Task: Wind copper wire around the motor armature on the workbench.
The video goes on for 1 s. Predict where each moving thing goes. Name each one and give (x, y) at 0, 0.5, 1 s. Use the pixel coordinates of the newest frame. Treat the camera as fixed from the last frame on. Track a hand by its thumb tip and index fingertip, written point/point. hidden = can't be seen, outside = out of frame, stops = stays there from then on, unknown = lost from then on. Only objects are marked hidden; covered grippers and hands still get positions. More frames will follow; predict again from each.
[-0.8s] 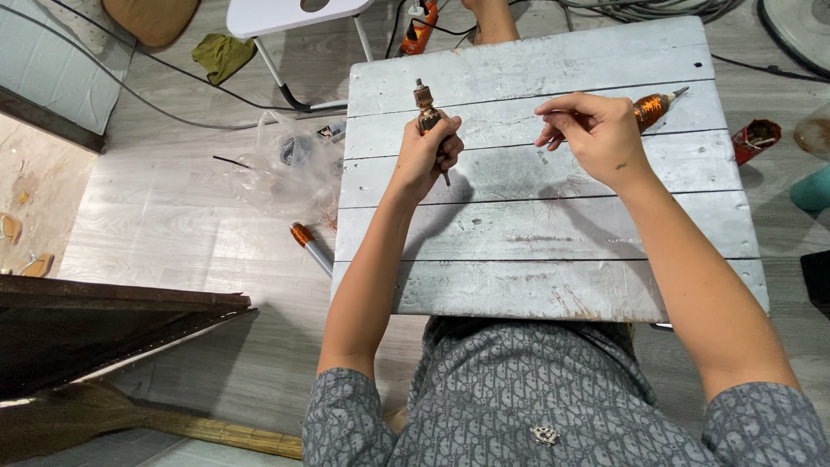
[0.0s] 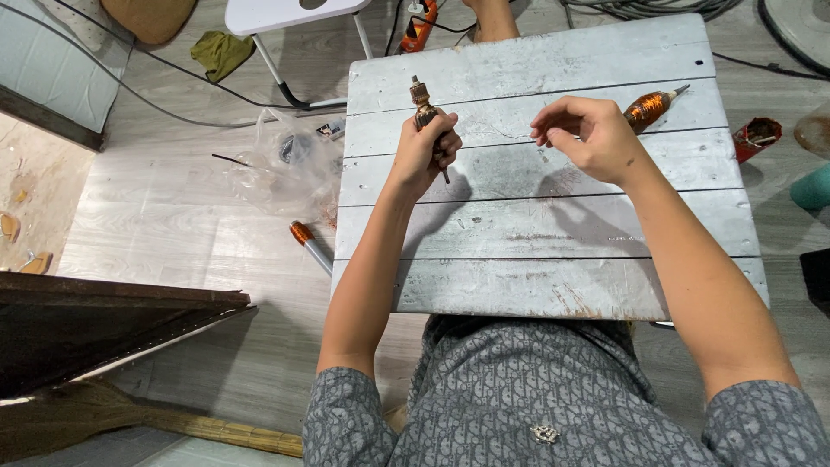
dark worn motor armature: (428, 125) (434, 128) (446, 133)
thin copper wire strand: (501, 106) (498, 158) (500, 143)
left hand: (455, 116)/(444, 132) (457, 113)/(443, 130) (473, 120)/(460, 138)
right hand: (549, 134)/(535, 126) (570, 161)/(505, 111) (529, 129)/(524, 137)

